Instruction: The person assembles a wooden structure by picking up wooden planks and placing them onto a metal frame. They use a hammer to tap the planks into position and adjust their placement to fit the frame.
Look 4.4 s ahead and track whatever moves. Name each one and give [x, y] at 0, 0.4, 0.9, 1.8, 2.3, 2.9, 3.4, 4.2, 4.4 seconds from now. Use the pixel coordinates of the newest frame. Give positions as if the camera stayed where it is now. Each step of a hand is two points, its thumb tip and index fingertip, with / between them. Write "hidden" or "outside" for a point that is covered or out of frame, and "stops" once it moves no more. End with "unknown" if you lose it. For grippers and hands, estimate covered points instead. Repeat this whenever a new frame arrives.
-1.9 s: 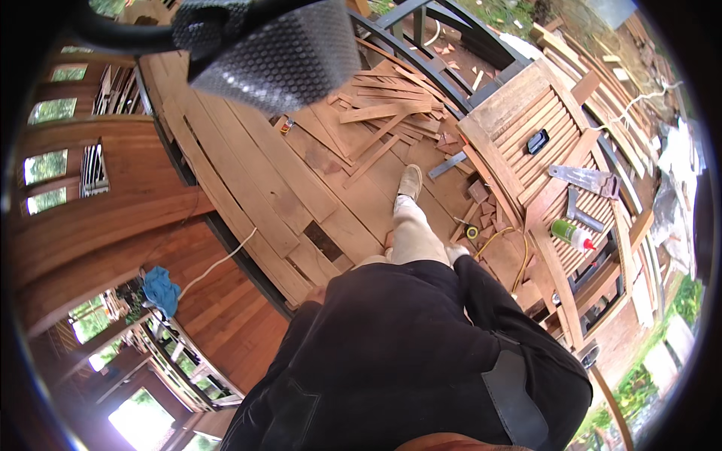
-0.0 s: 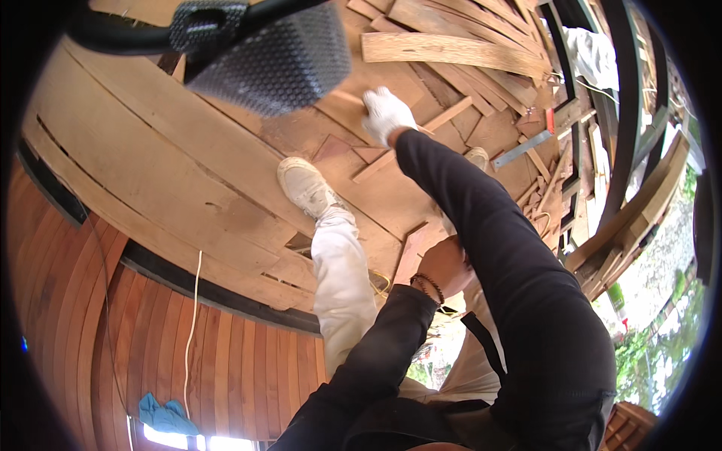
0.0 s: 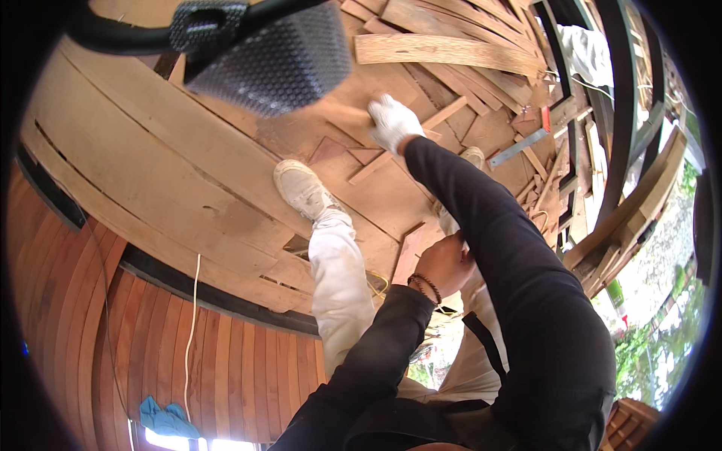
bundle of wooden slats: [336, 110] [413, 131] [451, 73] [418, 90] [451, 286] hidden hidden hidden [636, 338]
left hand: [471, 256]/[465, 242] [471, 245]/[468, 236] [471, 236]/[468, 230] [448, 213]/[450, 206] [456, 296]/[452, 262] unknown
right hand: [374, 122]/[375, 117] [433, 124]/[429, 118] [458, 89]/[468, 63] [431, 140]/[439, 126] [489, 311]/[484, 279] [558, 424]/[549, 402] [558, 420]/[564, 413] [575, 436]/[605, 397] [599, 340]/[598, 319]

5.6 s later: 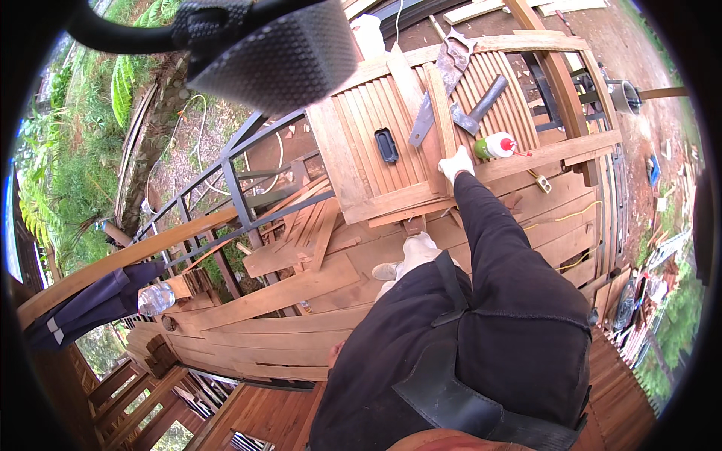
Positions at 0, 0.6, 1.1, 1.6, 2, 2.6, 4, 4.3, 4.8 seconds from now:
bundle of wooden slats: [442, 115] [395, 130] [461, 107] [458, 129] stops
left hand: [343, 339]/[346, 338] [343, 331]/[346, 331] [349, 317]/[351, 317] [340, 328]/[343, 328] [340, 331]/[342, 330] [334, 326]/[336, 325] [360, 328]/[361, 326] [366, 310]/[361, 308] [371, 299]/[367, 296]
right hand: [444, 164]/[459, 150] [410, 176]/[418, 163] [452, 149]/[460, 145] [427, 159]/[436, 145] [430, 153]/[436, 146] [425, 159]/[434, 154] [414, 191]/[414, 176] [369, 250]/[365, 237] [325, 217]/[317, 204]

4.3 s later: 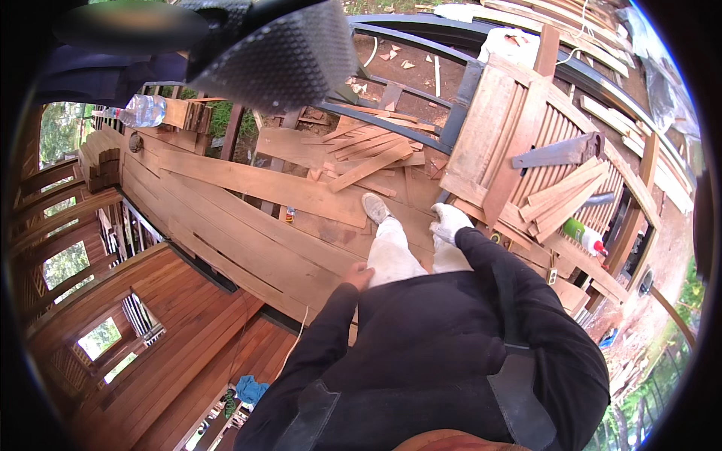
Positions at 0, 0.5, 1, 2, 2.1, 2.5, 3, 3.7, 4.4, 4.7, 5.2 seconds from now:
bundle of wooden slats: [361, 142] [361, 142] [367, 149] [363, 159] [357, 169] [367, 141] [391, 159] [352, 204] [503, 328] [556, 299] [524, 238]
left hand: [373, 271]/[364, 264] [382, 263]/[376, 256] [377, 261]/[374, 254] [387, 263]/[383, 258] [389, 263]/[385, 260] [393, 266]/[390, 264] [389, 263]/[386, 263] [359, 230]/[364, 214] [490, 325]/[505, 292] [510, 295]/[519, 269] [499, 222]/[495, 213]
right hand: [433, 224]/[435, 210] [383, 154]/[384, 137] [395, 151]/[391, 129] [388, 168]/[389, 164] [389, 180]/[390, 175] [386, 166]/[392, 161] [412, 190]/[420, 185] [372, 265]/[378, 241] [489, 298]/[467, 284] [491, 298]/[470, 287] [474, 341]/[470, 342]

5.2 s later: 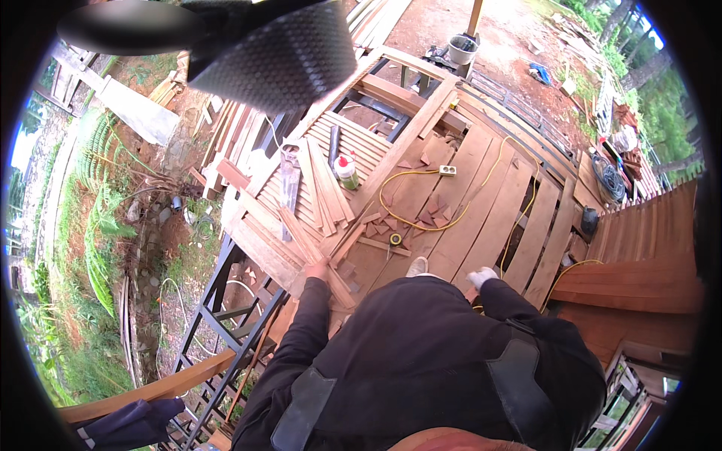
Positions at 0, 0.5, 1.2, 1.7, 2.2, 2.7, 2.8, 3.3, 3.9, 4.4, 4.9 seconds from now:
bundle of wooden slats: [314, 251] [296, 223] [301, 210] [302, 214] [286, 211] stops
left hand: [322, 261]/[319, 261] [314, 246]/[300, 248] [315, 230]/[300, 232] [308, 236]/[305, 241] [346, 256]/[343, 262] [418, 189]/[413, 193] [419, 191]/[414, 196] [437, 145]/[435, 151] [452, 148]/[455, 153] [457, 143]/[461, 147] [424, 132]/[434, 144]
right hand: [461, 277]/[467, 279] [482, 281]/[483, 281] [482, 278]/[487, 276] [473, 275]/[477, 276] [492, 252]/[493, 255] [544, 220]/[542, 222] [539, 212]/[538, 214] [545, 158]/[544, 164] [533, 106]/[534, 110] [514, 75]/[513, 79] [497, 63]/[498, 66]

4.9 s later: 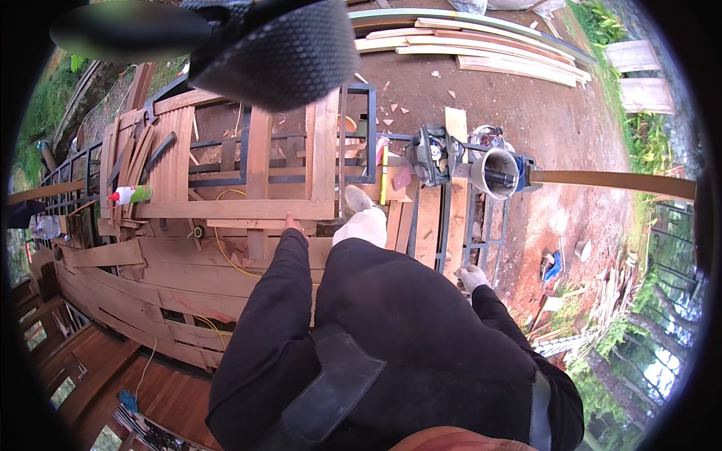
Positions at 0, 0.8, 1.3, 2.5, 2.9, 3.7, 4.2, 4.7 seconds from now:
louvered wooden door frame: [194, 156] [206, 163] [214, 161] [213, 161] [217, 162] [220, 175] [187, 167] [189, 165]
thick wooden beam: [258, 152] [258, 152] [258, 152] [258, 152] [258, 152] [258, 152] [258, 152] [258, 136]
left hand: [283, 211]/[292, 225] [288, 219]/[299, 237] [288, 219]/[299, 235] [279, 205]/[259, 235] [277, 202]/[258, 232] [252, 256]/[253, 255] [243, 243]/[254, 245] [257, 227]/[267, 231]
right hand: [456, 270]/[456, 271] [345, 118]/[353, 118] [329, 118]/[342, 120] [319, 116]/[333, 119] [319, 115]/[331, 117] [304, 132]/[333, 108] [307, 137]/[317, 114] [286, 111]/[276, 121]

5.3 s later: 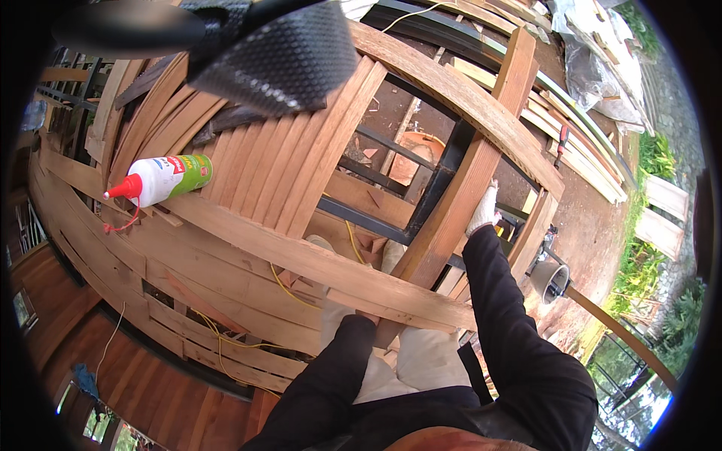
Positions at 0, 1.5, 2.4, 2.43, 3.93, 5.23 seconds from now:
thick wooden beam: [465, 189] [462, 183] [459, 186] [458, 186] [448, 190] [448, 190]
left hand: [382, 286]/[382, 286] [372, 285]/[370, 286] [383, 295]/[381, 296] [383, 293]/[381, 294] [233, 374]/[239, 375] [144, 193]/[152, 197]
right hand: [500, 180]/[476, 177] [468, 175]/[459, 176] [472, 166]/[465, 168] [470, 164]/[464, 168] [289, 343]/[290, 324] [178, 222]/[183, 215]

